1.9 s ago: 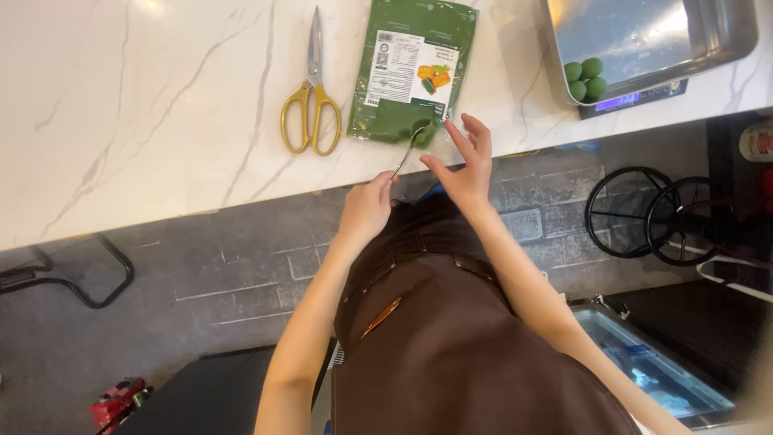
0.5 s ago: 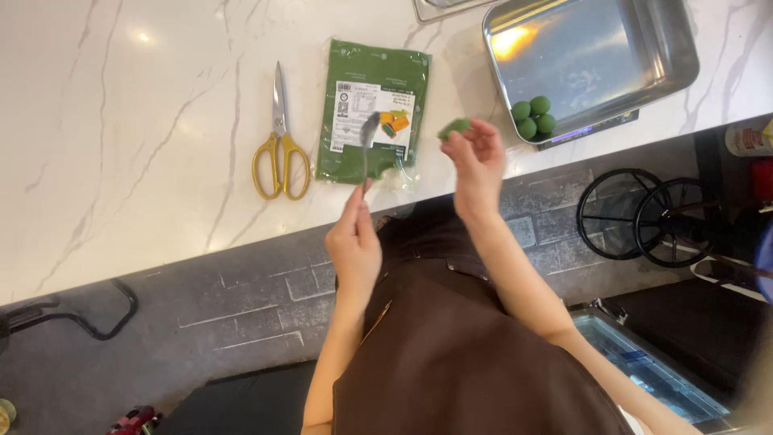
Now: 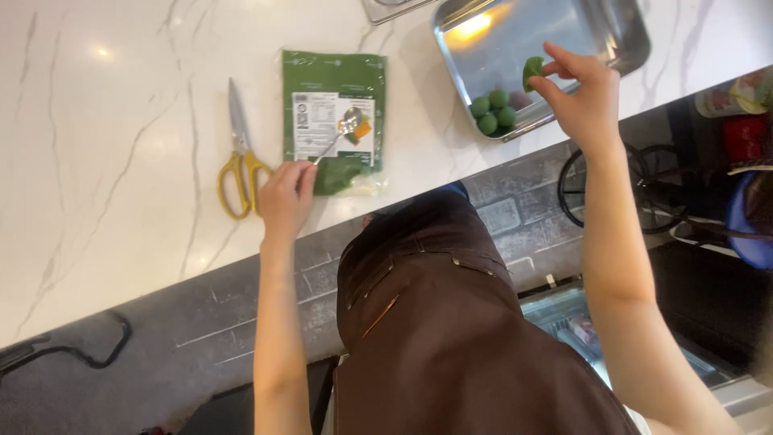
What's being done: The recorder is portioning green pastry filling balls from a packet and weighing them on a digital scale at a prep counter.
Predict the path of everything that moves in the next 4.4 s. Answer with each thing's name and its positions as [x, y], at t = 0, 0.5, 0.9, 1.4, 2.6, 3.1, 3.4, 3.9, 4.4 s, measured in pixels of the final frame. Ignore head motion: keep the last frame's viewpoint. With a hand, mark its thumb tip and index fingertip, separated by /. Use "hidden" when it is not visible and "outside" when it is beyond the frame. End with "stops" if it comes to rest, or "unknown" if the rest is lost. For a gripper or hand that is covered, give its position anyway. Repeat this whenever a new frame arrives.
small metal spoon: [330, 145] [328, 138] [327, 147] [327, 147] [317, 132] [334, 204] [332, 207] [334, 204] [333, 199]
green filling portion: [531, 74] [525, 77] [536, 71] [528, 56] stops
left hand: [313, 168]/[310, 168] [325, 161]/[316, 146] [435, 129]/[439, 123] [606, 156]/[604, 142] [311, 155]/[306, 152] [332, 245]/[328, 216] [335, 251]/[325, 219] [341, 247]/[326, 217] [335, 229]/[329, 221]
right hand: [536, 83]/[546, 44] [533, 83]/[531, 60] [555, 71]/[545, 51] [571, 55]/[567, 28] [546, 132]/[564, 132] [405, 205]/[383, 189] [379, 218]/[363, 197] [367, 212]/[356, 191] [364, 208]/[355, 189]

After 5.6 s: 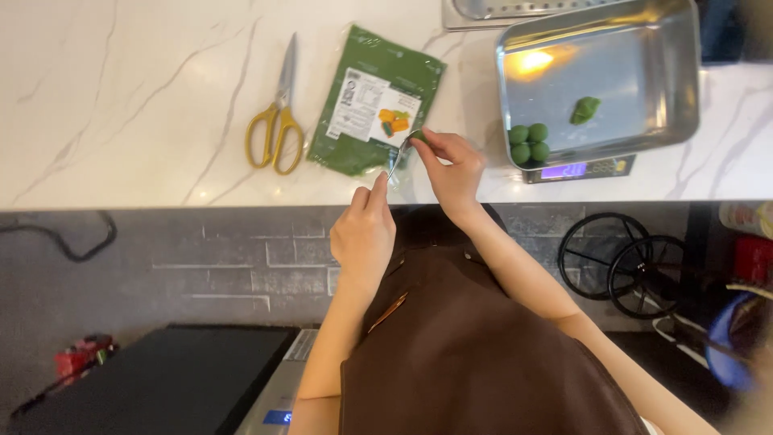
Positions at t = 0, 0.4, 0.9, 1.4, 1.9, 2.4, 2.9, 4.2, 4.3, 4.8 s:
small metal spoon: [395, 162] [367, 128] [366, 107] [364, 114] stops
green filling portion: [585, 110] [585, 110] [585, 110] [585, 110] [585, 110] [600, 114] [590, 117] [635, 98] stops
small bit of green filling: [417, 137] [542, 109] [582, 106] hidden hidden hidden hidden hidden hidden hidden
left hand: [382, 198]/[383, 175] [354, 156]/[358, 145] [359, 120]/[365, 102] [462, 87]/[476, 56] [568, 94]/[592, 68] [611, 109]/[613, 105] [587, 121]/[597, 103] [638, 107]/[631, 74] [633, 98]/[628, 73] [627, 85]/[623, 76]
right hand: [416, 141]/[425, 130] [540, 115]/[550, 107] [585, 115]/[584, 100] [696, 102]/[715, 72] [699, 106]/[713, 80] [644, 120]/[649, 103] [612, 129]/[616, 102] [677, 101]/[708, 64] [695, 96]/[726, 64] [695, 99]/[726, 65]

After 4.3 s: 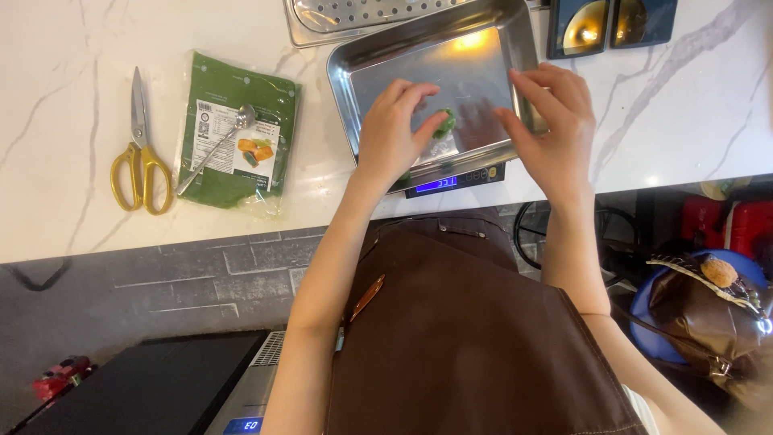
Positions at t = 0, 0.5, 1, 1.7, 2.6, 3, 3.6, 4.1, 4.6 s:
green filling portion: [443, 122] [443, 122] [445, 121] [453, 125] hidden hidden hidden hidden [446, 219]
left hand: [447, 118]/[435, 93] [439, 104]/[435, 93] [450, 130]/[448, 102] [459, 150]/[452, 112] [494, 156]/[477, 67] [487, 204]/[479, 113] [509, 213]/[503, 109] [545, 282]/[564, 144] [490, 248]/[481, 145]
right hand: [501, 112]/[515, 79] [503, 114]/[516, 80] [506, 106]/[518, 76] [470, 124]/[461, 108] [443, 134]/[404, 117] [486, 153]/[439, 115] [513, 172]/[475, 94] [517, 209]/[488, 97] [535, 172]/[478, 96]

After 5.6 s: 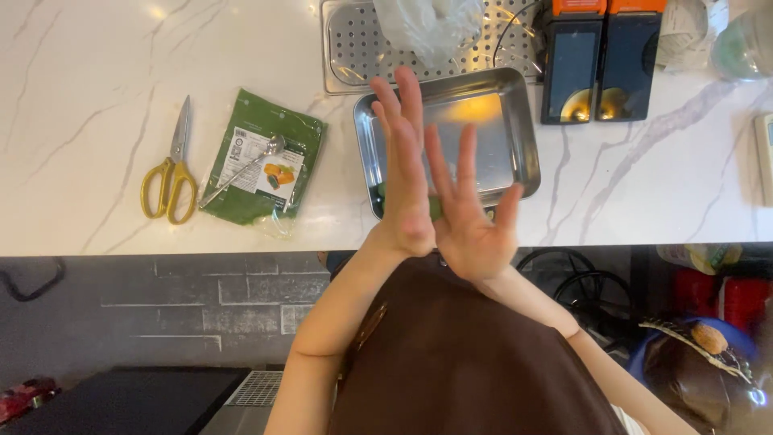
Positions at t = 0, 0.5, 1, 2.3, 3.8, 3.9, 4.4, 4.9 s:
green filling portion: [434, 208] [449, 224] hidden [419, 242] hidden hidden [273, 361] hidden
left hand: [423, 234]/[413, 145] [431, 269]/[418, 173] [441, 312]/[436, 215] [489, 228]/[461, 164] outside outside [41, 409]/outside [194, 424]/[130, 401]
right hand: [510, 182]/[452, 137] [543, 200]/[492, 126] [512, 200]/[496, 120] [475, 329]/[460, 247] [205, 402]/[183, 404] [211, 417]/[185, 423] [244, 345]/[239, 359] [207, 373]/[189, 332]

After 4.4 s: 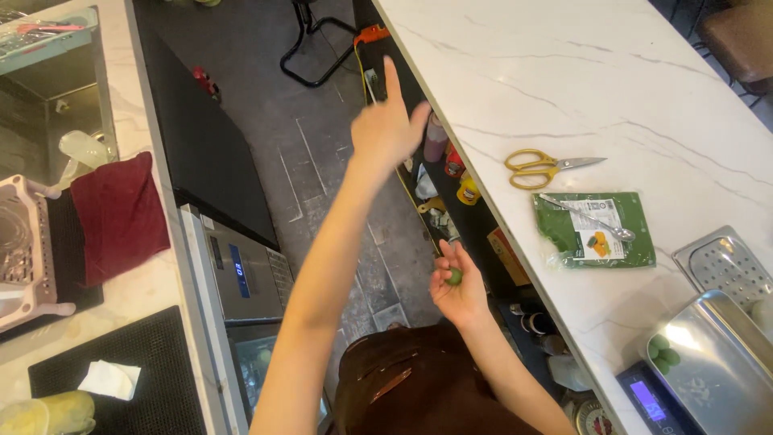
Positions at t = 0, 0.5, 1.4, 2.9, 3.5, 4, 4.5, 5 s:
green filling portion: [453, 277] hidden hidden outside [714, 387] [675, 381] [693, 374] [693, 374]
left hand: [428, 109]/[383, 56] [548, 269]/[548, 206] outside outside [699, 393]/[721, 386] [661, 362]/[692, 388] [694, 354]/[735, 370] [627, 257]/[645, 252]
right hand: [459, 245]/[444, 243] [532, 249]/[535, 213] outside outside outside outside outside outside

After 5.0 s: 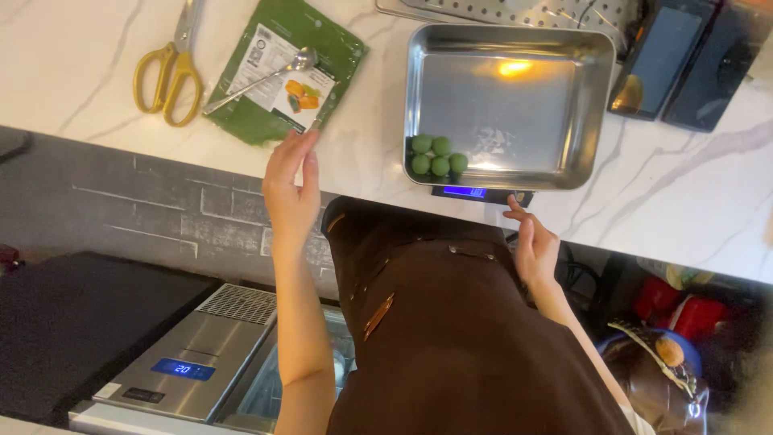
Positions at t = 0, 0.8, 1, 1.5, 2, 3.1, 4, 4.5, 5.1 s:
small metal spoon: [262, 80] [298, 82] [263, 119] [268, 142] [271, 147] [267, 147] [236, 177] [193, 175] [271, 124]
green filling packet: [287, 73] [313, 81] [304, 80] [271, 84] [271, 89] [272, 90] [230, 119] stops
green filling portion: hidden hidden hidden hidden hidden [260, 153] [317, 163] [198, 185] [291, 175]
left hand: [309, 154]/[313, 134] [250, 107]/[238, 100] [202, 154]/[209, 128] [215, 188]/[216, 153] [220, 183]/[225, 154] [215, 161]/[229, 159] [201, 209]/[210, 191] [171, 204]/[174, 190] [255, 139]/[257, 129]
right hand: [522, 217]/[507, 215] [272, 181]/[302, 158] [276, 174]/[304, 158] [248, 181]/[236, 158] [241, 196]/[230, 156] [277, 161]/[306, 154] [319, 163]/[324, 157] [198, 188]/[193, 157] [294, 174]/[284, 158]

